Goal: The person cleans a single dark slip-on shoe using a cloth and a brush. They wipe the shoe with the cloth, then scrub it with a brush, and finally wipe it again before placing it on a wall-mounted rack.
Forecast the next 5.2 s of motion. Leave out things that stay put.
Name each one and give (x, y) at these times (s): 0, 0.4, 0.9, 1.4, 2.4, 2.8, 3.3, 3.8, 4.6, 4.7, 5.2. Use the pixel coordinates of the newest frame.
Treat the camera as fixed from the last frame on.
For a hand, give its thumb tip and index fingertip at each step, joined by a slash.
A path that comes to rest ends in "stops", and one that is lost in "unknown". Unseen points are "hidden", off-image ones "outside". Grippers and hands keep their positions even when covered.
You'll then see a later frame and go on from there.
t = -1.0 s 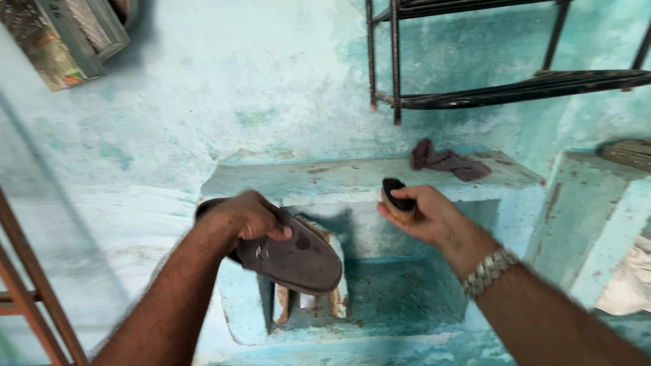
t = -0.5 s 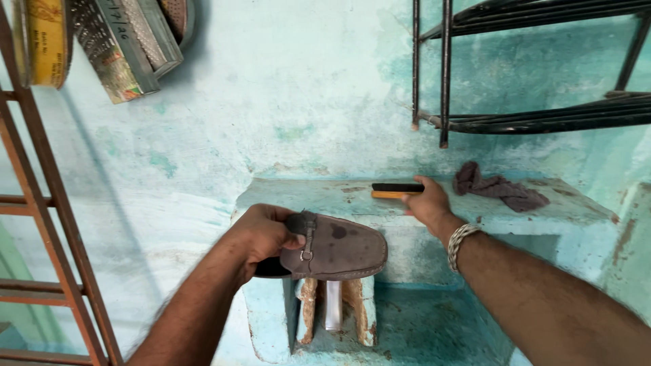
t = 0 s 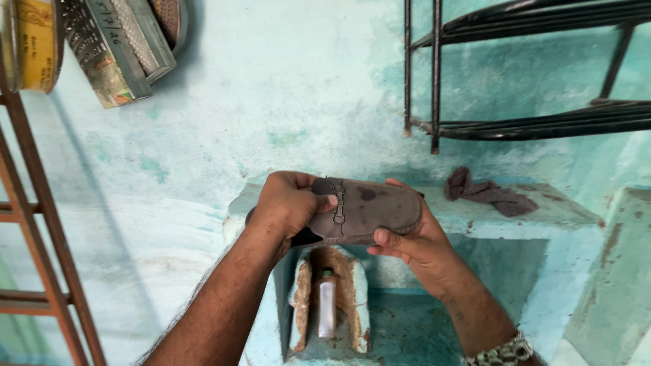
dark brown slip-on shoe: (341, 212) (413, 220) (478, 258) (604, 249) outside outside outside outside outside outside outside
left hand: (334, 200)/(326, 191) (319, 217)/(285, 189) (427, 276)/(389, 221) (502, 216)/(480, 193) outside outside outside outside outside outside outside
right hand: (378, 229)/(389, 180) (490, 238)/(476, 229) (630, 301)/(598, 270) outside outside outside outside outside outside outside outside

